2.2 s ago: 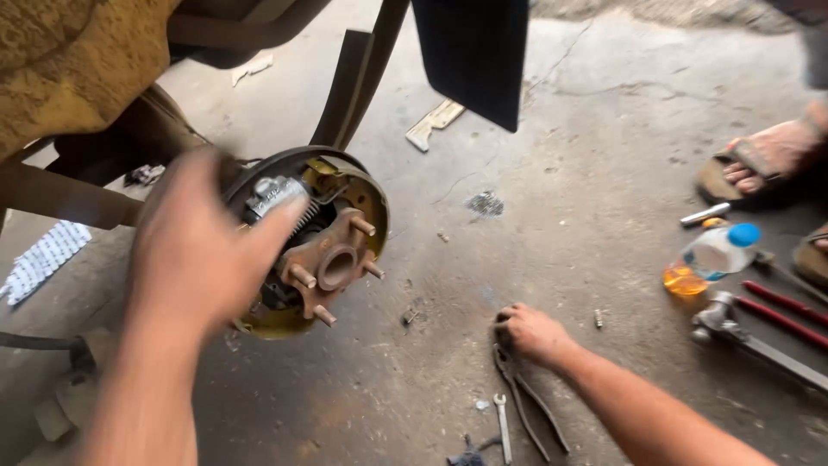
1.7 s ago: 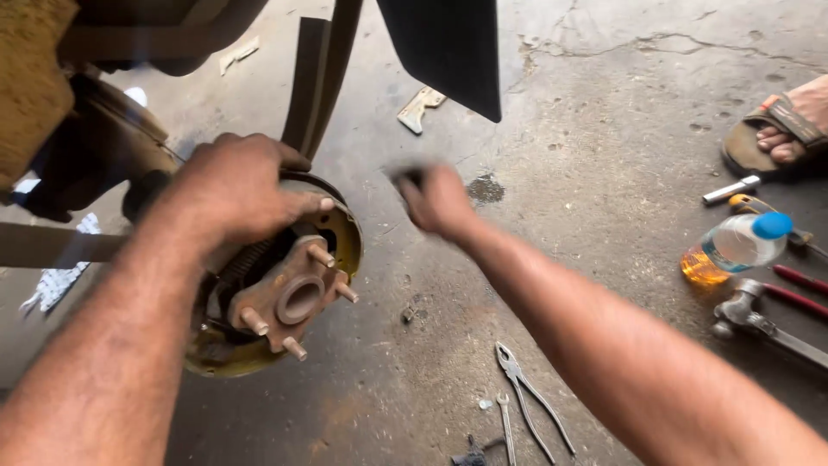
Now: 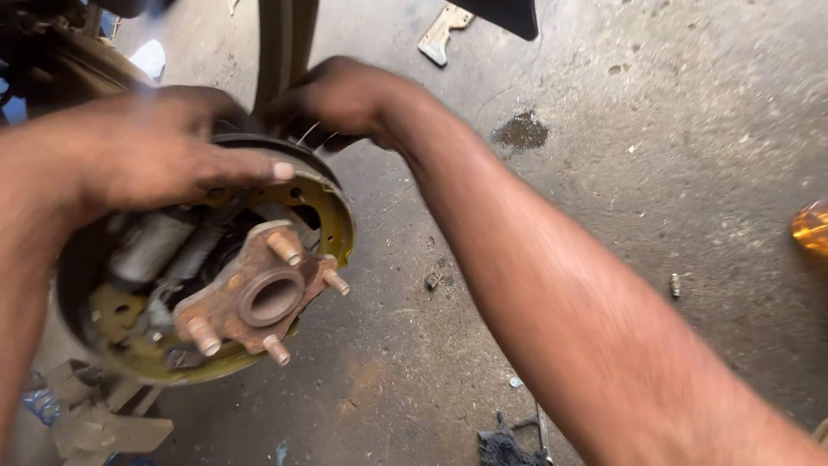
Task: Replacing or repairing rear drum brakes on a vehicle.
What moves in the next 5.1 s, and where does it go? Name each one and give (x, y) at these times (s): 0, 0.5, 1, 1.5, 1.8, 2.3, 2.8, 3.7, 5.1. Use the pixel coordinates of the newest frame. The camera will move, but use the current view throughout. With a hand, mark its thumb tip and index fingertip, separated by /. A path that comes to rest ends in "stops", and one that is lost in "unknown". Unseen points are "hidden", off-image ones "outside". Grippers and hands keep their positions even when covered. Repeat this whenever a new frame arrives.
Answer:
screwdriver with grey and orange handle: hidden (679, 379) (679, 379) (679, 379) (679, 379) (679, 379) (679, 379) (679, 379) (485, 227)
small metal brake shoe retaining clip: (433, 281) (433, 281) (433, 281) (433, 281) (433, 281) (413, 236) (311, 205) (306, 194) hidden
left hand: (279, 168)/(213, 120) (287, 156)/(261, 135) (293, 163)/(259, 144) unknown
right hand: (292, 112)/(292, 122) (316, 191)/(322, 210) (294, 192)/(311, 195) (375, 164)/(385, 174) (435, 260)/(450, 253) (417, 229)/(424, 229) (327, 211)/(327, 198) (315, 199)/(316, 195) (507, 254)/(501, 236)

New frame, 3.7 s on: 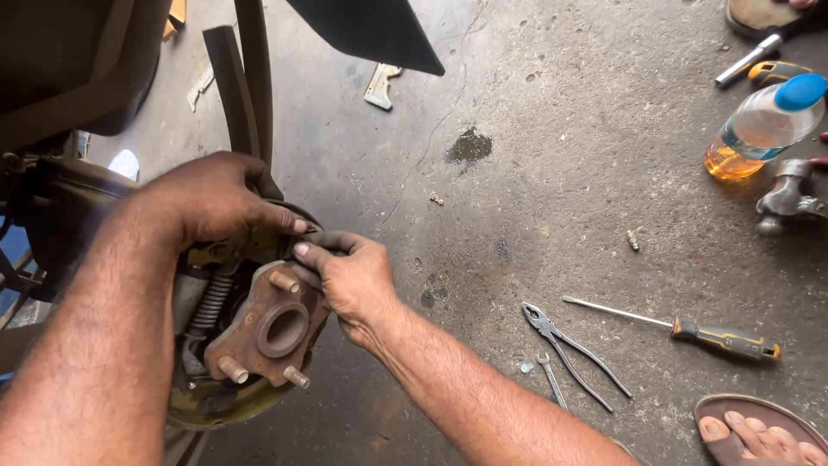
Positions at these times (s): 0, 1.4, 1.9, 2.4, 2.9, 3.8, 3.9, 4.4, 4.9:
screwdriver with grey and orange handle: (673, 326) (449, 234) (434, 263) (425, 252) (423, 253) (433, 271) (443, 265) (436, 257) (489, 243)
left hand: (302, 229)/(269, 210) (295, 212)/(274, 194) (300, 218)/(277, 191) (302, 219)/(276, 192) (304, 219)/(276, 191) (262, 226)/(278, 194) (276, 228)/(275, 193) (268, 228)/(276, 202) (273, 218)/(267, 190)
right hand: (303, 250)/(304, 247) (468, 250)/(463, 239) (463, 280)/(444, 260) (456, 273)/(439, 254) (457, 278)/(439, 254) (459, 313)/(447, 271) (483, 315)/(468, 274) (489, 303)/(431, 264) (538, 282)/(510, 239)

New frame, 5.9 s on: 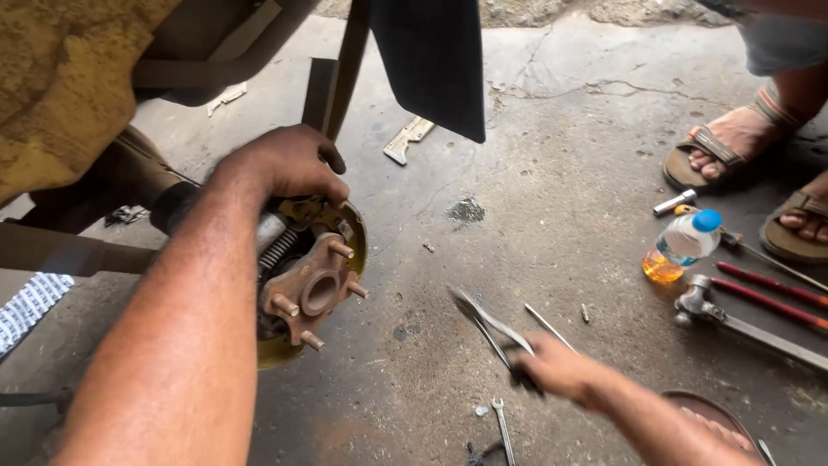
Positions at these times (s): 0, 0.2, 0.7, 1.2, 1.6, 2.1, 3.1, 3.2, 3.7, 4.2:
silver combination pliers: (493, 330) (438, 276) (414, 251) (414, 248) (418, 245) (428, 254) (515, 330) (520, 342) (514, 344) (450, 377)
left hand: (342, 200)/(337, 168) (349, 195)/(340, 168) (347, 200)/(342, 167) (348, 203)/(345, 168) (351, 198)/(343, 167) (346, 219)/(356, 212) (353, 236)/(343, 207) (349, 242)/(343, 211) (351, 232)/(342, 180) (268, 360)/(171, 346)
right hand: (516, 360)/(502, 358) (477, 303)/(477, 312) (462, 295)/(467, 289) (458, 283)/(469, 301) (451, 267)/(450, 287) (453, 275)/(456, 302) (534, 356)/(533, 354) (540, 367)/(535, 363) (529, 365)/(527, 368) (473, 389)/(477, 395)

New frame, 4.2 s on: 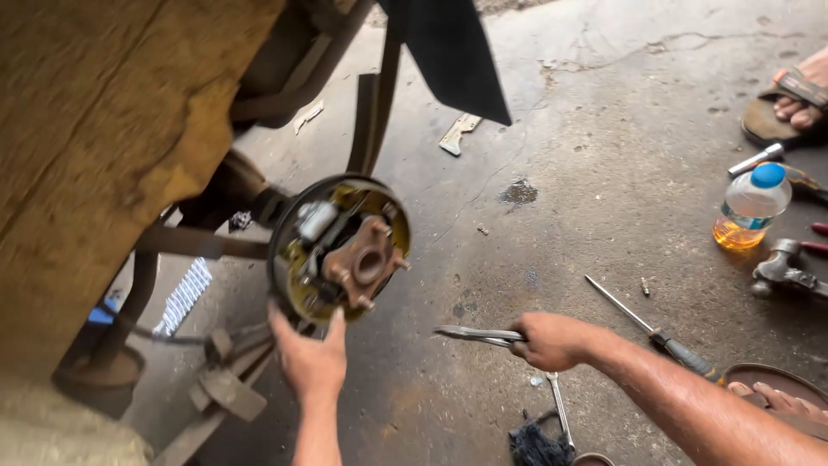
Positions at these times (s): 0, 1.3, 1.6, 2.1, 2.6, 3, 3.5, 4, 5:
silver combination pliers: (493, 337) hidden hidden hidden hidden hidden hidden hidden (591, 386)
left hand: (336, 314)/(268, 300) (325, 319)/(264, 335) (313, 328)/(260, 348) (205, 352)/(219, 358) (186, 372)/(205, 379) (179, 392)/(193, 399) (215, 356)/(225, 365) (296, 385)/(329, 332) (541, 297)/(516, 278)
right hand: (517, 349)/(523, 357) (417, 159)/(414, 154) (356, 133)/(360, 122) (413, 134)/(406, 137) (439, 157)/(429, 164) (470, 164)/(460, 179) (461, 198)/(447, 218) (487, 216)/(475, 235) (545, 341)/(549, 328)

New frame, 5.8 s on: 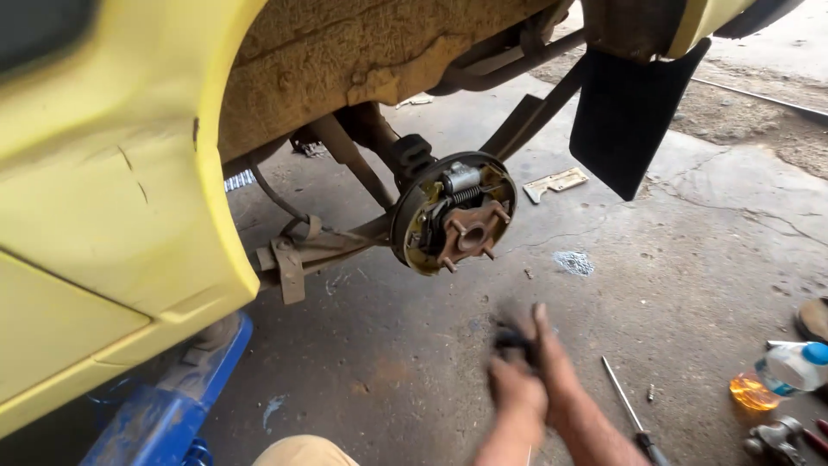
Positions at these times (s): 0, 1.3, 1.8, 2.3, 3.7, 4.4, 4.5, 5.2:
dark crumpled rag: (514, 344) hidden (417, 211) (496, 313) (602, 401) (610, 446) stops
rusty brake drum: hidden hidden hidden hidden outside (422, 439) (428, 424) (484, 284)
right hand: (540, 308)/(502, 317) (445, 375)/(446, 373) (510, 320)/(503, 323) (528, 317)/(509, 314) (614, 428)/(610, 403) (405, 431)/(411, 420) (406, 432)/(417, 425) (594, 269)/(534, 264)

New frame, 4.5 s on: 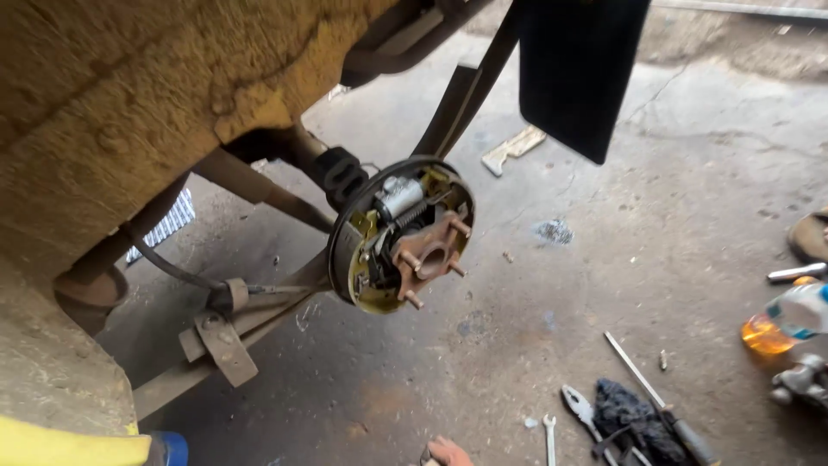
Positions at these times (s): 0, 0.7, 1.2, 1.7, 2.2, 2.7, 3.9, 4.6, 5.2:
rusty brake drum: (422, 464) (442, 310) (436, 225) (422, 218) (427, 207) (436, 207) (405, 214) (401, 199) (407, 216)
right hand: (409, 451)/(421, 435) (574, 251)/(503, 254) (517, 173)/(491, 173) (505, 194)/(459, 201) (509, 180)/(471, 182) (506, 170)/(470, 170) (489, 190)/(455, 200) (487, 178)/(463, 184) (503, 197)/(471, 206)

